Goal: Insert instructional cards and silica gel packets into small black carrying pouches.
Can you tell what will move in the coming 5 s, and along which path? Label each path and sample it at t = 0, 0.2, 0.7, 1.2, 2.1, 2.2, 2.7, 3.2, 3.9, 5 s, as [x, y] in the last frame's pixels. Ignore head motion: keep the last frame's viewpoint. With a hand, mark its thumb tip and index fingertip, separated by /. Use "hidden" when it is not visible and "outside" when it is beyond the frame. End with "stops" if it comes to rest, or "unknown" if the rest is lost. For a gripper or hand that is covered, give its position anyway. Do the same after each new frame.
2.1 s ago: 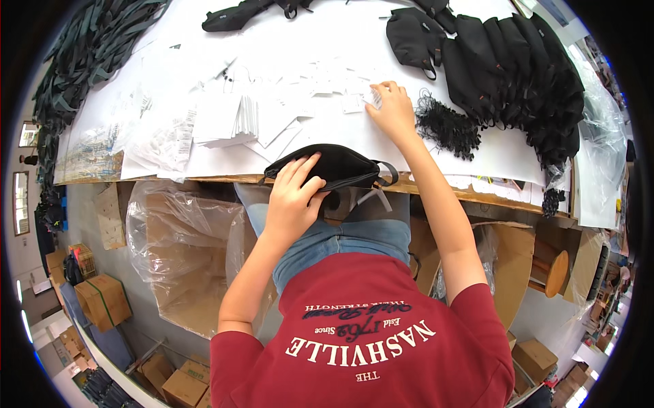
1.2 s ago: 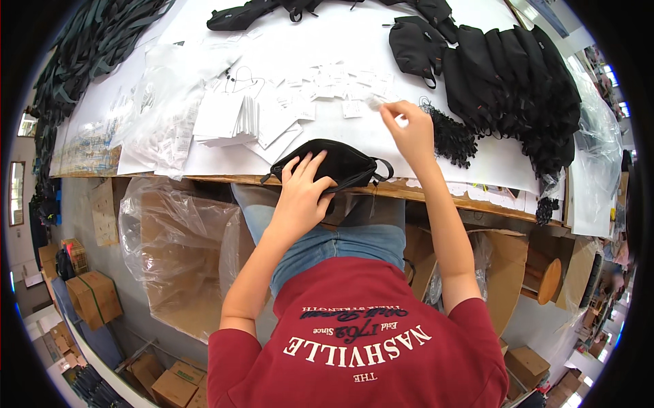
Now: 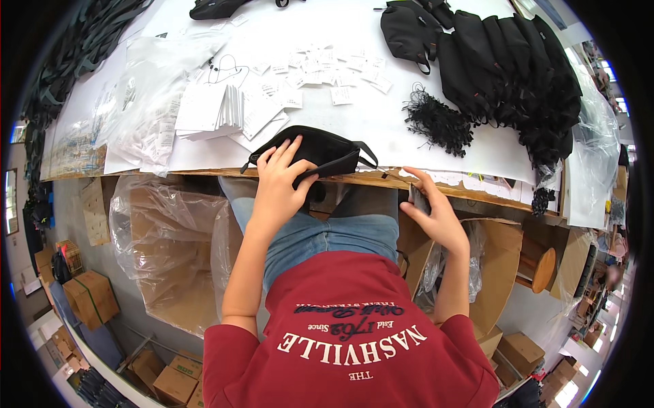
black zippered pouch: [315, 152] [314, 153] [316, 155] [315, 154] [314, 155] [311, 157] [296, 149] [291, 166] [336, 192] [324, 193]
folded black and white instruction card: [419, 199] [440, 189] [410, 129] [395, 135] hidden hidden hidden hidden hidden hidden
left hand: [312, 176]/[309, 169] [313, 180]/[309, 174] [316, 180]/[314, 175] [316, 180]/[314, 175] [318, 190]/[318, 184] [316, 189]/[317, 183] [298, 178]/[278, 157] [294, 178]/[294, 162] [340, 203]/[339, 181] [324, 192]/[329, 179]
right hand: [403, 207]/[408, 170] [433, 193]/[432, 182] [417, 134]/[397, 129] [403, 132]/[388, 134] [330, 167]/[334, 156] [329, 175]/[334, 158] [334, 179]/[339, 167] [379, 165]/[371, 179] [365, 148]/[367, 136] [364, 176]/[368, 171]

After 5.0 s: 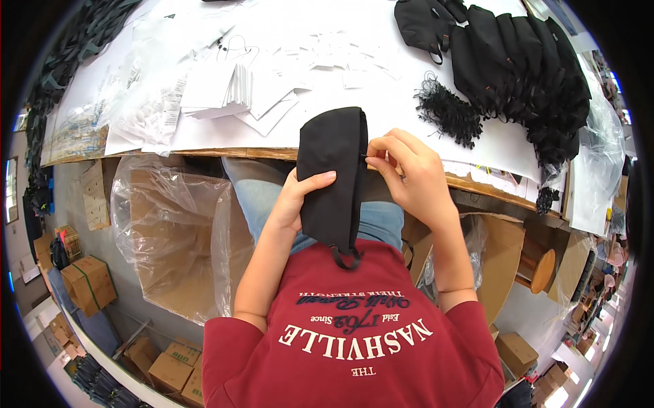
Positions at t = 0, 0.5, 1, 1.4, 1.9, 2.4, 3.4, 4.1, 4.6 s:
black zippered pouch: [332, 175] [329, 167] [304, 151] [319, 155] [333, 173] [325, 176] hidden [555, 45] [562, 51]
left hand: [332, 175]/[337, 162] [327, 165]/[332, 153] [296, 147]/[311, 144] [289, 152]/[312, 144] [290, 172]/[280, 148] [288, 173]/[280, 160] [273, 208]/[268, 193] [269, 210]/[268, 198] [271, 209]/[271, 199]
right hand: [374, 159]/[379, 154] [367, 193]/[369, 186] [346, 219]/[346, 211] [351, 197]/[319, 165] [378, 183]/[380, 148] [388, 185]/[376, 167] unknown

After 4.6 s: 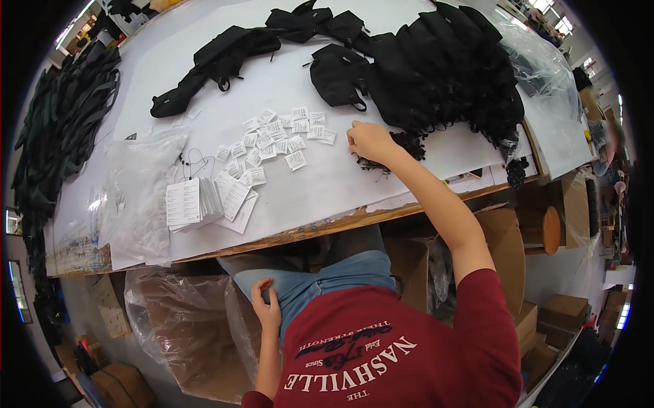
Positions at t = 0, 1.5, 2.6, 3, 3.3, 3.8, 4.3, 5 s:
thin black tag string: hidden [352, 187] [357, 207] [358, 206] [358, 206] [331, 229] hidden hidden
folded black and white instruction card: [183, 202] [182, 192] [302, 234] [304, 232] [303, 233] [311, 253] [319, 260] [332, 279]
left hand: [271, 290]/[268, 281] [199, 199]/[165, 177] [315, 250]/[304, 224] [317, 249]/[293, 216] [328, 252]/[264, 231] [328, 254]/[310, 243] [330, 257]/[322, 251] [317, 258]/[329, 263]
right hand: [352, 147]/[354, 144] [374, 182]/[367, 161] [367, 218]/[359, 207] [367, 219]/[359, 209] [370, 218]/[364, 199] [343, 245]/[334, 221] [333, 247]/[326, 238] [341, 257]/[341, 252]

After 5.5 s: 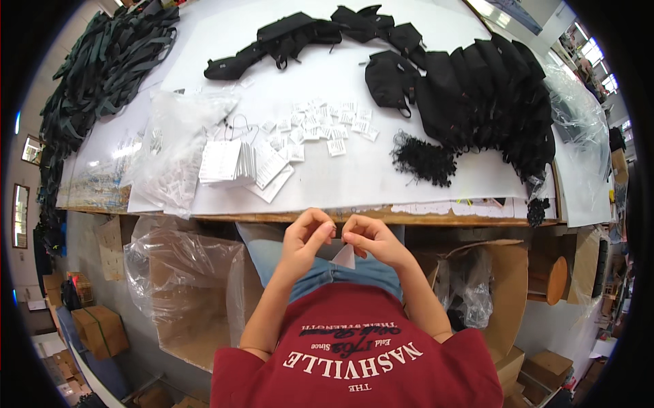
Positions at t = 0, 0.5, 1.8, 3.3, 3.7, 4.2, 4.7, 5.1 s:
thin black tag string: [339, 236] hidden hidden hidden [353, 226] [370, 234] [369, 237] [366, 238]
folded black and white instruction card: [345, 256] [324, 161] [378, 261] hidden [373, 242] [373, 247] [374, 245] [382, 240]
black zippered pouch: hidden hidden [370, 153] [372, 187] stops
bunch of black zippered pouches: [294, 34] [294, 34] [341, 124] [342, 142] stops
left hand: [328, 226]/[330, 228] [308, 75]/[289, 50] [358, 171]/[353, 142] [355, 225]/[355, 224] [344, 217]/[347, 216] [362, 236]/[363, 235] [363, 241]/[361, 242] [362, 244]/[358, 246]
right hand: [344, 238]/[344, 242] [340, 151]/[342, 157] [398, 244]/[396, 247] [367, 237]/[368, 230] [371, 232]/[370, 225] [380, 228]/[376, 223] [376, 231]/[378, 222] [369, 238]/[372, 228]

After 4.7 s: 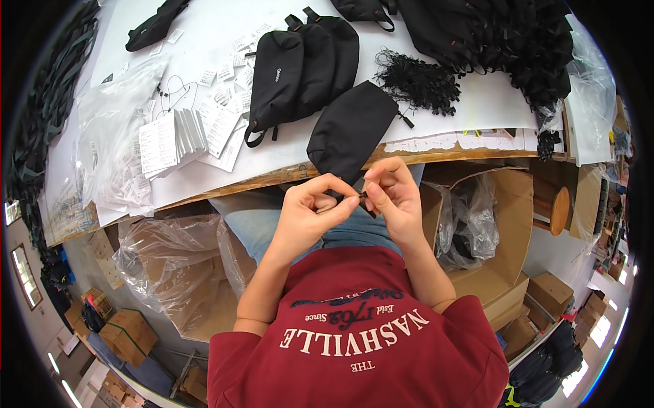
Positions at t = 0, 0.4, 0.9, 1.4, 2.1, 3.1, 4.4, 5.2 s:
folded black and white instruction card: [369, 207] [378, 200] [379, 197] [371, 200] hidden hidden [354, 206] [436, 138]
black zippered pouch: [352, 130] [352, 132] [354, 134] [353, 138] [360, 179] [338, 201] [327, 180] [324, 221]
left hand: [353, 200]/[351, 202] [353, 204]/[348, 207] [356, 210]/[352, 211] [357, 222]/[353, 222] [340, 197]/[354, 181] [317, 213]/[331, 200] [316, 201]/[308, 194] [311, 225]/[303, 221]
right hand: [369, 188]/[369, 175] [361, 198]/[363, 186] [363, 202]/[370, 186] [390, 176]/[380, 171] [372, 193]/[380, 192] [359, 201]/[365, 196] [359, 214]/[363, 160] [438, 142]/[426, 137]

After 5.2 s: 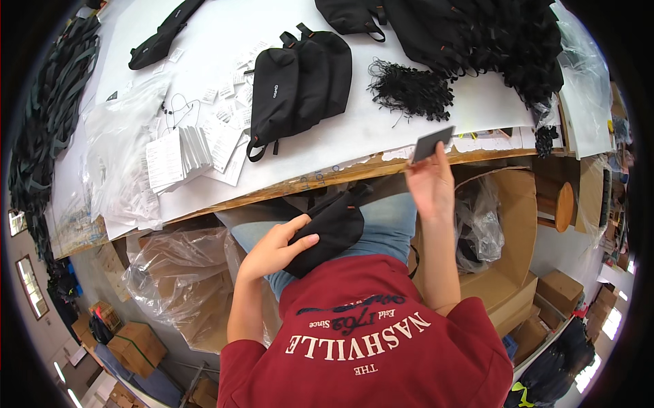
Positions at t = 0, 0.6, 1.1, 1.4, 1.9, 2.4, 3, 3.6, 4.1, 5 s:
folded black and white instruction card: [432, 144] [376, 136] [348, 168] hidden hidden hidden hidden hidden hidden hidden
black zippered pouch: [327, 231] [335, 235] [330, 208] [332, 212] [321, 219] [328, 197] [287, 178] [296, 174] [333, 195] [290, 179]
small white silica gel packet: hidden hidden hidden hidden [233, 112] [295, 141] hidden hidden hidden hidden
left hand: [315, 234]/[307, 231] [328, 248]/[321, 240] [320, 228]/[315, 216] [331, 233]/[330, 223] [252, 119]/[243, 122] [285, 153]/[278, 146] [298, 187]/[299, 173] [310, 182]/[307, 167] [342, 207]/[336, 183] [287, 175]/[301, 171]
right hand: [434, 147]/[422, 144] [388, 132]/[370, 143] [352, 170]/[371, 179] [340, 217]/[350, 210] [347, 233]/[354, 225] [359, 215]/[370, 205] [325, 208]/[328, 188] [341, 197]/[338, 185] [361, 166]/[350, 158] [330, 226]/[330, 220]

